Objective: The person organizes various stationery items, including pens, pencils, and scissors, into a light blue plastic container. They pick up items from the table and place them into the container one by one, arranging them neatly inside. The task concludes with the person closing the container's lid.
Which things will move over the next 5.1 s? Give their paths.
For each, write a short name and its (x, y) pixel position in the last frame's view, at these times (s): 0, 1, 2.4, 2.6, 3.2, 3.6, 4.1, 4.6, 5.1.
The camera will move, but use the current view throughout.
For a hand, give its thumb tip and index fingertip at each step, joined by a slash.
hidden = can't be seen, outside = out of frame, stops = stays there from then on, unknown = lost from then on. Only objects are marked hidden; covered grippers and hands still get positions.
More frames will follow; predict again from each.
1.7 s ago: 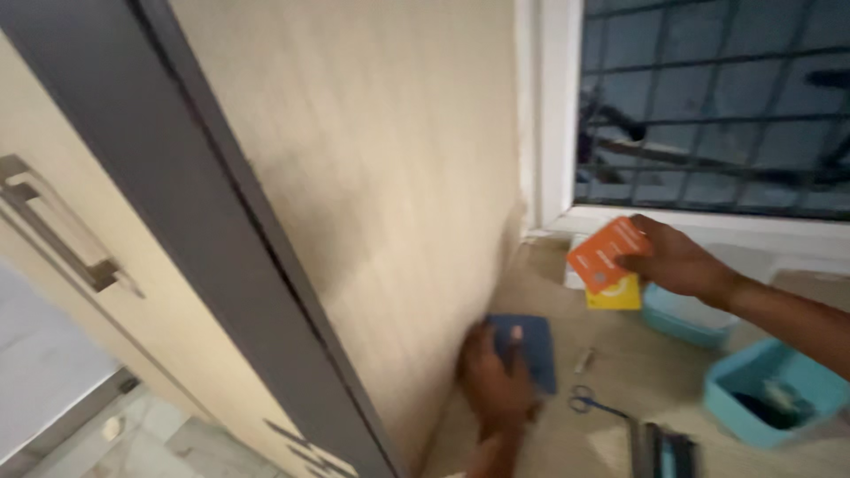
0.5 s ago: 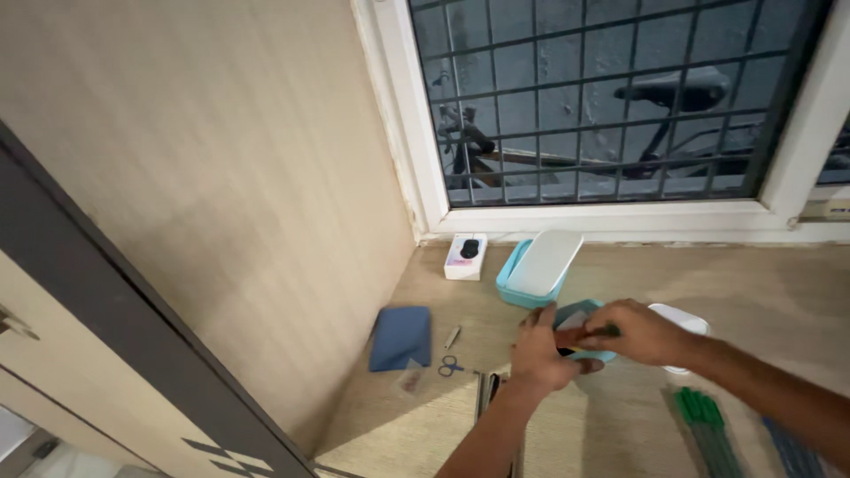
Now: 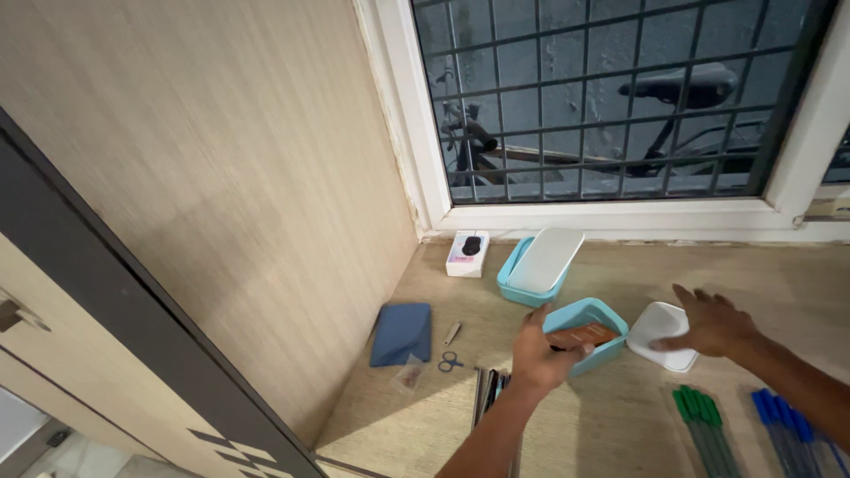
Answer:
small square light blue container: (586, 335) (581, 353) (639, 342) (688, 335) (786, 294) (781, 289) (806, 307) stops
small square white lid: (663, 337) (586, 334) (648, 323) (698, 316) (793, 278) (789, 274) (810, 290) stops
rectangular light blue container: (531, 278) (531, 278) (531, 278) (531, 278) (531, 278) (530, 277) (575, 323) (602, 384) (605, 382)
rectangular white lid: (546, 260) (546, 260) (546, 260) (546, 260) (546, 260) (546, 261) (592, 305) (611, 356) (688, 299)
left hand: (592, 349)/(548, 303) (569, 325)/(564, 321) (604, 292)/(600, 302) (655, 282)/(651, 292) (668, 289)/(663, 288) (538, 312)/(533, 294) (593, 368)/(603, 361) (668, 456)/(650, 421) (584, 378)/(559, 342)
right hand: (659, 350)/(678, 285) (584, 345)/(583, 313) (642, 356)/(636, 306) (686, 344)/(690, 297) (770, 300)/(828, 271) (761, 301)/(830, 271) (691, 311)/(720, 281) (621, 355)/(647, 328) (720, 295)/(728, 295)

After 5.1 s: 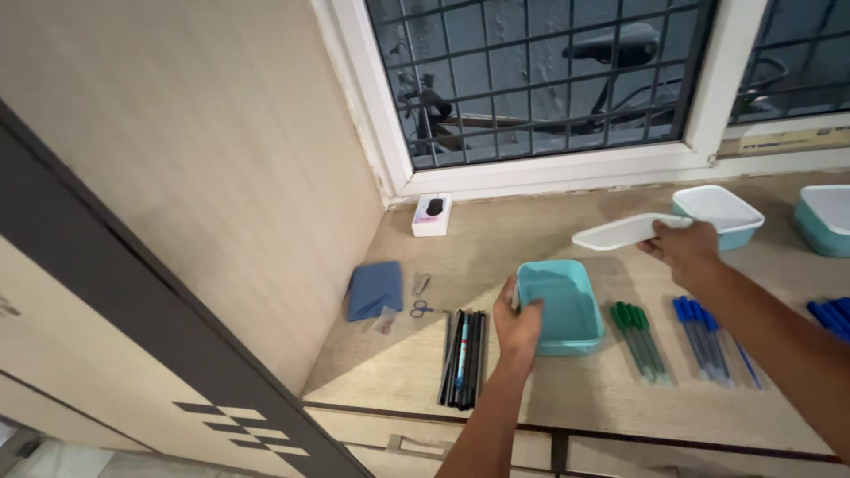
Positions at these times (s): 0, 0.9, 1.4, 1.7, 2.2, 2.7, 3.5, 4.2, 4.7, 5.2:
rectangular light blue container: (559, 307) (593, 318) (590, 323) (598, 329) (597, 329) (588, 329) (599, 329) stops
rectangular white lid: (630, 231) (615, 252) stops
bunch of green pens: (644, 341) (666, 354) (654, 287) (580, 331) (592, 301) (568, 315) (580, 333) stops
green-capped pen: (636, 343) hidden hidden hidden hidden hidden (666, 358) (667, 330) (599, 317) (584, 330)
left hand: (539, 300)/(518, 273) (562, 328)/(527, 291) (543, 288)/(531, 267) (546, 290)/(542, 268) (541, 288)/(540, 268) (541, 289)/(543, 268) (550, 288)/(556, 273) stops
right hand: (655, 224)/(662, 224) (665, 337)/(670, 335) (642, 279)/(658, 292) (572, 319)/(577, 326) (579, 283)/(581, 290) (586, 324)/(568, 319) (669, 339)/(664, 329) (662, 333)/(668, 321) (598, 318)/(603, 295) (616, 309)/(614, 299)

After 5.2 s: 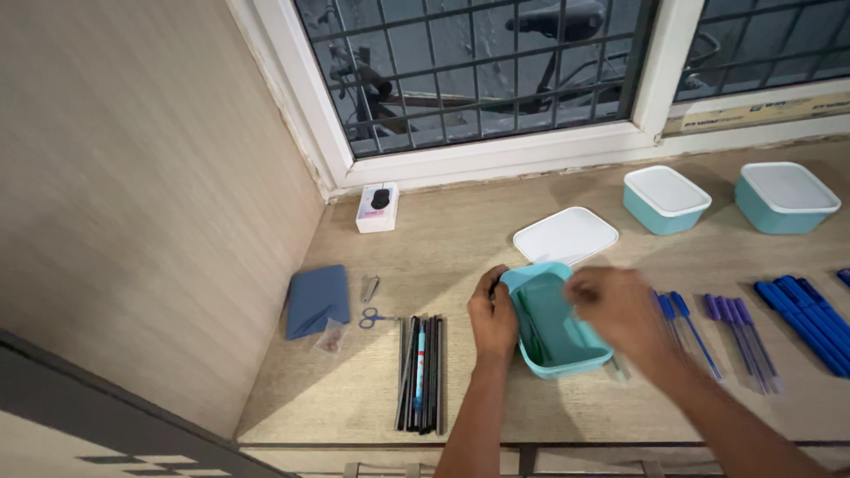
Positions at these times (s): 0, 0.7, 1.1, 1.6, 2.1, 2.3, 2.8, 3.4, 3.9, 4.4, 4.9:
green-capped pen: (619, 366) (613, 319) (561, 299) (567, 314) (549, 335) (547, 336) (546, 336) hidden hidden hidden hidden
blue-capped pen: (693, 332) (693, 332) (693, 332) (693, 332) (693, 332) (693, 332) (693, 332) (693, 332) (704, 337) (623, 274) (577, 288)
left hand: (499, 285)/(506, 269) (532, 297)/(506, 261) (507, 284)/(504, 266) (503, 285)/(504, 265) (505, 280)/(506, 263) (506, 284)/(508, 268) (508, 282)/(504, 264) (528, 299)/(504, 266) (524, 297)/(504, 265) (513, 292)/(505, 267) (510, 288)/(504, 264)
right hand: (572, 303)/(570, 292) (620, 339)/(622, 321) (569, 314)/(562, 285) (573, 308)/(552, 301) (550, 335)/(549, 312) (551, 337)/(545, 314) (581, 291)/(576, 284) (690, 305)/(687, 292) (682, 312)/(685, 281) (618, 260)/(613, 219) (584, 283)/(580, 247)

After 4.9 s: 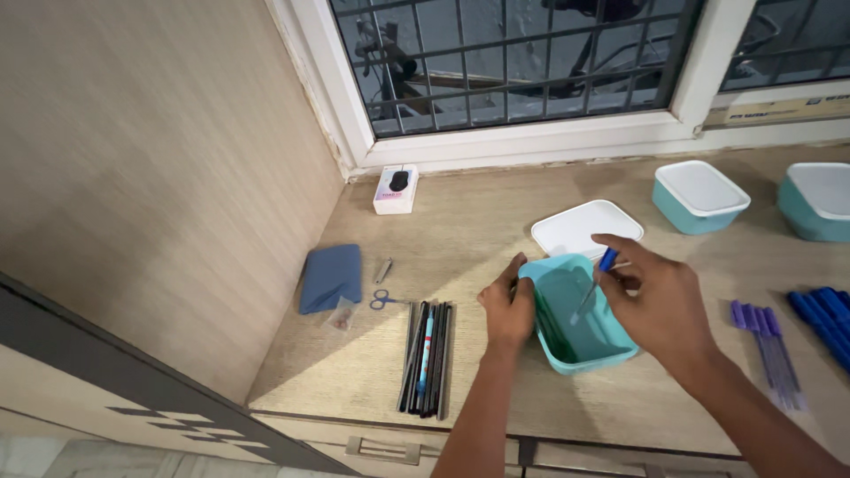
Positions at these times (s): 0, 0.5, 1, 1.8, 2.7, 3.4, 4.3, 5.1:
blue-capped pen: (594, 283) (571, 311) (557, 314) (564, 324) stops
blue-capped pen: (694, 335) (694, 335) (694, 335) hidden (713, 331) (593, 310) (576, 335) (576, 335)
right hand: (602, 279)/(600, 240) (568, 309)/(572, 279) (560, 318)/(563, 298) (636, 297)/(629, 282) (703, 324)/(717, 296) (589, 304)/(592, 302) (672, 293)/(672, 288) (681, 336)/(702, 313)

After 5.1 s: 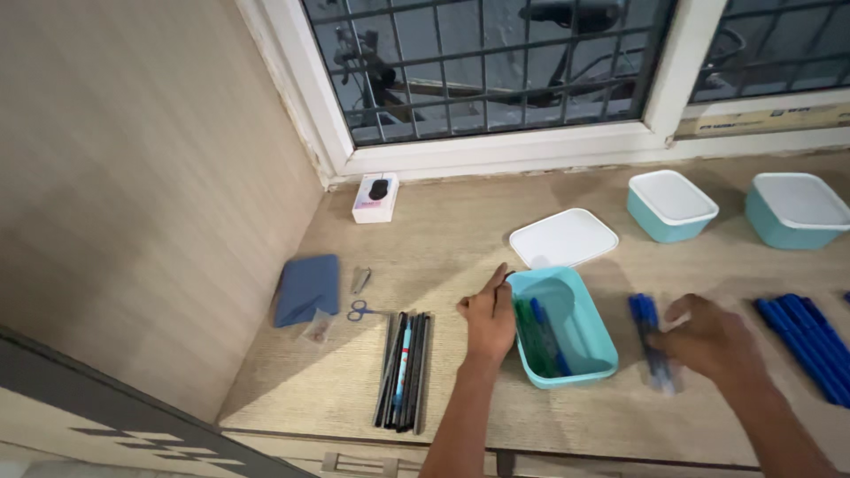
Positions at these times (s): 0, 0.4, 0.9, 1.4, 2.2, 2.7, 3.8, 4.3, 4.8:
blue-capped pen: (661, 343) (594, 316) (560, 331) stops
blue-capped pen: (652, 339) (652, 339) (652, 339) (659, 327) (669, 311) (576, 286) (571, 347) stops
blue-capped pen: (644, 339) (644, 339) (644, 339) (644, 339) (644, 339) (644, 339) (639, 344) (655, 302) (573, 320)
right hand: (656, 341)/(675, 319) (587, 317)/(589, 296) (565, 333)/(565, 321) (598, 313)/(592, 300) (663, 319)/(662, 293) (575, 290)/(582, 279) (635, 307)/(635, 295) (657, 315)/(651, 297) (581, 332)/(576, 305)

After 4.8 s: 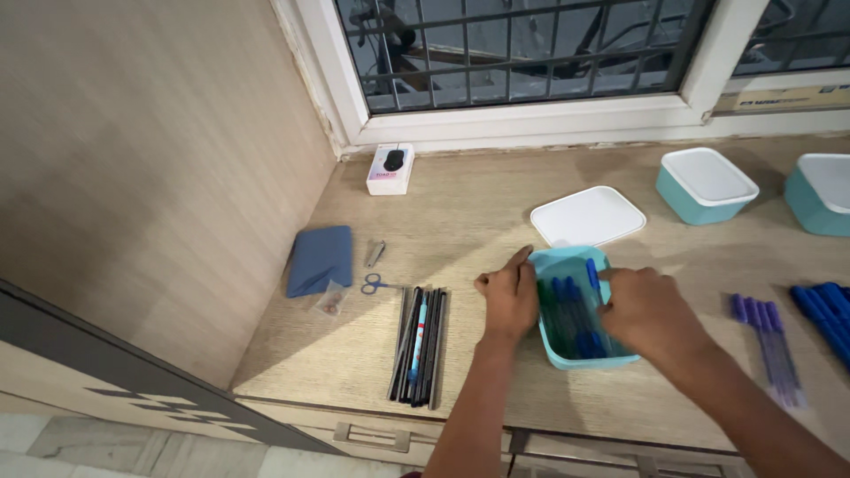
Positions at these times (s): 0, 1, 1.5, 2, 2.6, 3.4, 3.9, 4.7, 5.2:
rectangular light blue container: (583, 308) (615, 318) stops
blue-capped pen: (599, 299) (629, 318) (629, 316) (633, 326) stops
purple-capped pens: (758, 345) (758, 345) (758, 345) (758, 345) (770, 352) (693, 266) (570, 277) (599, 317) (599, 317)
left hand: (527, 263)/(533, 247) (567, 273)/(560, 265) (570, 274)/(559, 272) (561, 271)/(557, 274) (558, 269)/(552, 272) (553, 271)/(547, 271) (556, 270)/(554, 262) (548, 273)/(549, 274) (547, 272)/(550, 276)
right hand: (603, 311)/(599, 284) (653, 331)/(652, 338) (623, 342)/(634, 334) (768, 316)/(754, 306) (757, 326)/(745, 303) (687, 269)/(698, 256) (594, 285)/(572, 268) (769, 335)/(762, 319) (741, 338)/(710, 296)

